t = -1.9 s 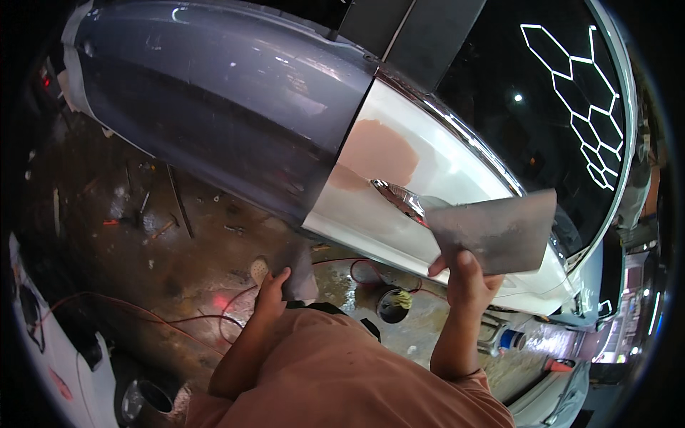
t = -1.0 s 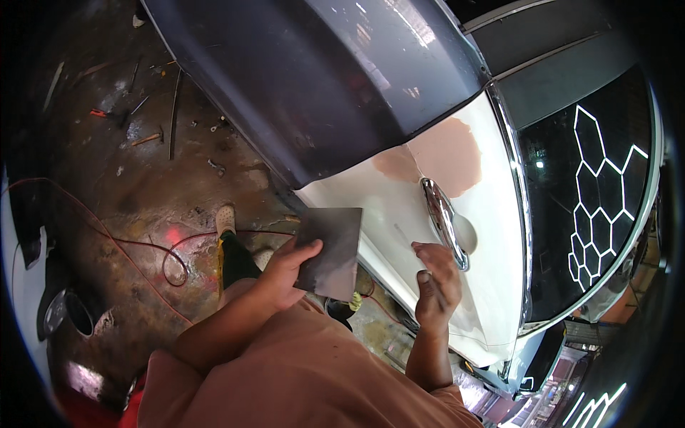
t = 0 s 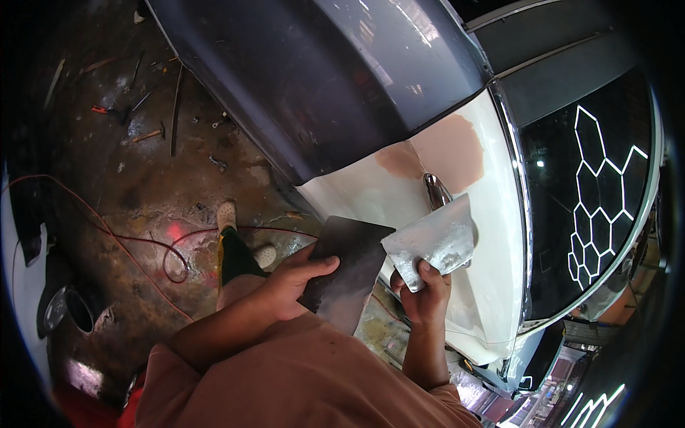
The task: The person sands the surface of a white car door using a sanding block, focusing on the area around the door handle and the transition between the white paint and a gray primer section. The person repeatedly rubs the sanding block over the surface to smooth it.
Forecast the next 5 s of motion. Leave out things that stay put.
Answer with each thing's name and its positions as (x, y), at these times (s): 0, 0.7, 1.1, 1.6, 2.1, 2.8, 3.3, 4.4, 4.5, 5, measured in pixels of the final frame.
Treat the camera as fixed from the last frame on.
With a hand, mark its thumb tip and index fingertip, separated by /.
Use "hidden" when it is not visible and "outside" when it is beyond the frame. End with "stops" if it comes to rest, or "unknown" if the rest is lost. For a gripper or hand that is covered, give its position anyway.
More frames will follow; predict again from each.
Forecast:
wide metal putty spreader: (431, 242) (429, 276) (365, 291) (331, 298) (216, 359) (238, 366) (192, 364) (347, 284) (336, 279) (302, 263)
squarish metal putty spreader: (347, 273) (322, 237) (303, 250) (266, 292) (198, 321) (149, 355) (142, 361) (260, 243) (262, 245) (270, 251)
left hand: (336, 257)/(350, 243) (303, 231)/(313, 219) (290, 248)/(288, 229) (257, 293)/(257, 277) (181, 326)/(186, 301) (136, 362)/(132, 333) (132, 377)/(126, 344) (264, 246)/(260, 242) (266, 245)/(264, 241) (273, 249)/(272, 244)
right hand: (425, 265)/(418, 245) (419, 293)/(432, 266) (342, 306)/(364, 283) (333, 319)/(327, 295) (222, 373)/(200, 363) (241, 374)/(223, 366) (204, 376)/(187, 367) (357, 314)/(366, 286) (343, 309)/(355, 281) (287, 259)/(312, 265)

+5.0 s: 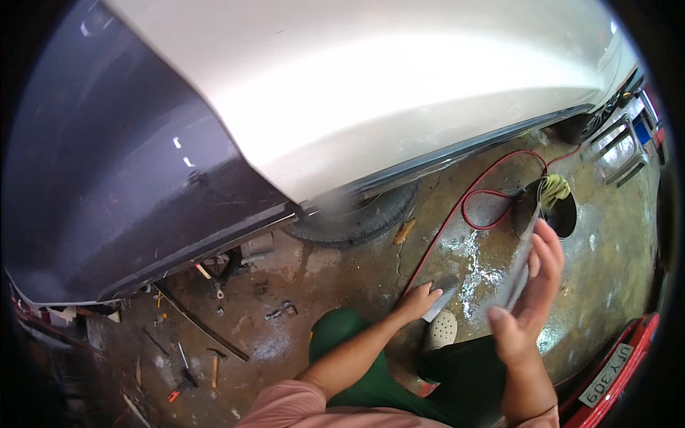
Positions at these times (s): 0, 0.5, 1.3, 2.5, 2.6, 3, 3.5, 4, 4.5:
wide metal putty spreader: (518, 267) (328, 202) (322, 195) (322, 196) (322, 190) (328, 196) (334, 196) (341, 190) (349, 183)
squarish metal putty spreader: (440, 297) (443, 274) hidden hidden hidden hidden hidden (416, 313) (422, 306)
left hand: (438, 291)/(431, 287) (436, 290)/(431, 283) (434, 293)/(431, 284) (429, 288)/(429, 274) stops
right hand: (485, 310)/(532, 236) (318, 250)/(296, 205) (318, 236)/(289, 191) (312, 240)/(286, 197) (315, 234)/(284, 192) (317, 235)/(289, 198) (322, 235)/(299, 198) (327, 227)/(307, 190) (331, 220)/(320, 178)

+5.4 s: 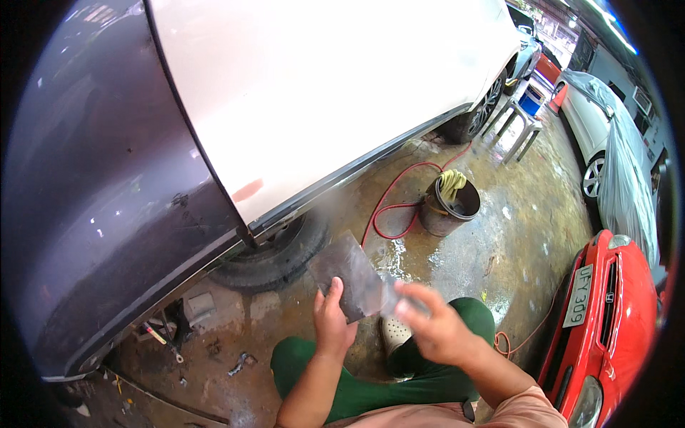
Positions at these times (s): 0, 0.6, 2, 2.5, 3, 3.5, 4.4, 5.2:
wide metal putty spreader: (392, 297) (397, 278) (372, 262) (408, 223) (362, 227) outside hidden hidden
squarish metal putty spreader: (348, 278) (332, 297) (345, 306) (364, 307) (371, 325) (304, 365) outside outside
left hand: (336, 279)/(340, 270) (319, 299)/(322, 287) (343, 304)/(339, 300) (363, 305)/(363, 304) (361, 311)/(357, 312) (300, 366)/(293, 373) (109, 419)/(109, 410) outside
right hand: (406, 329)/(391, 307) (425, 289)/(399, 277) (378, 250)/(381, 246) (430, 246)/(420, 221) (371, 273)/(338, 263) (516, 23)/outside unknown

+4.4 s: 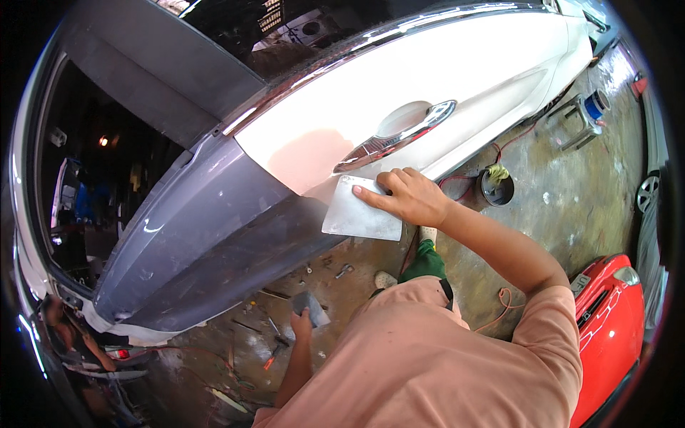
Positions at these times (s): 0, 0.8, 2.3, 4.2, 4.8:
wide metal putty spreader: (364, 210) (370, 199) (353, 205) (407, 245) (426, 239)
squarish metal putty spreader: (310, 310) (318, 320) (316, 314) (354, 305) (342, 304)
left hand: (306, 308)/(302, 305) (316, 319)/(312, 317) (317, 314)/(311, 313) (337, 302)/(347, 275) (323, 303)/(330, 274)
right hand: (390, 197)/(356, 193) (393, 184)/(358, 188) (376, 192)/(346, 193) (424, 261)/(400, 265) (428, 262)/(422, 252)

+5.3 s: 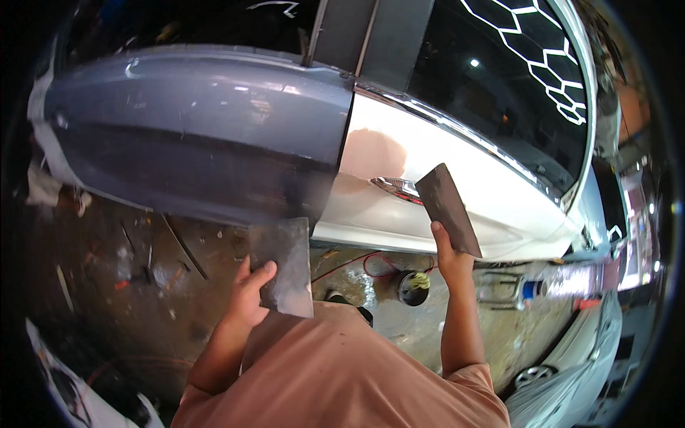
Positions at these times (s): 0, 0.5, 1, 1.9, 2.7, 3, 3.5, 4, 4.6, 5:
wide metal putty spreader: (448, 210) (429, 198) (432, 190) (416, 184) (388, 170) (371, 147) (371, 249) (380, 281) (360, 381) (360, 394)
squarish metal putty spreader: (281, 266) (318, 308) (325, 311) (325, 310) (323, 311) (323, 312) (287, 319) (322, 333) (315, 411) outside
left hand: (271, 264)/(273, 244) (310, 306)/(311, 302) (318, 313)/(317, 309) (319, 312)/(317, 308) (317, 313)/(316, 309) (317, 314)/(316, 309) (286, 325)/(282, 318) (316, 339)/(308, 322) (314, 416)/(305, 399) outside/(303, 424)
right hand: (434, 225)/(438, 214) (425, 204)/(422, 197) (427, 201)/(424, 195) (417, 192)/(412, 189) (408, 182)/(402, 178) (392, 192)/(391, 179) (381, 272)/(379, 263) (402, 277)/(392, 270) (384, 384)/(370, 369) (385, 396)/(376, 376)

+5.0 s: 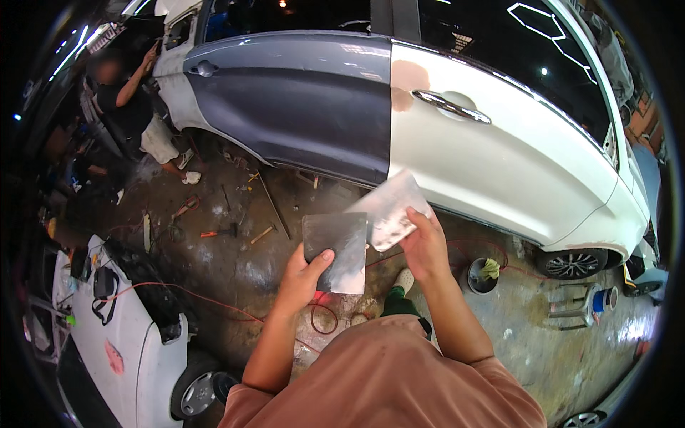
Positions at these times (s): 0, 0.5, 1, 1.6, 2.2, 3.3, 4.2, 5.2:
wide metal putty spreader: (390, 210) (409, 233) (371, 269) (372, 268) (382, 259) (404, 268) (431, 285) (542, 284)
squarish metal putty spreader: (335, 251) (324, 262) (332, 260) (327, 241) (306, 227) (334, 271) (285, 300) (484, 268)
left hand: (328, 250)/(330, 237) (319, 258)/(323, 236) (321, 252)/(328, 238) (317, 246)/(319, 232) (297, 237)/(293, 224) (323, 269)/(325, 253) (279, 302)/(257, 288) (485, 294)/(488, 275)
right hand: (410, 212)/(407, 198) (412, 226)/(417, 206) (377, 263)/(384, 246) (375, 262)/(386, 249) (391, 258)/(399, 240) (407, 265)/(412, 252) (444, 273)/(445, 275) (546, 302)/(545, 287)

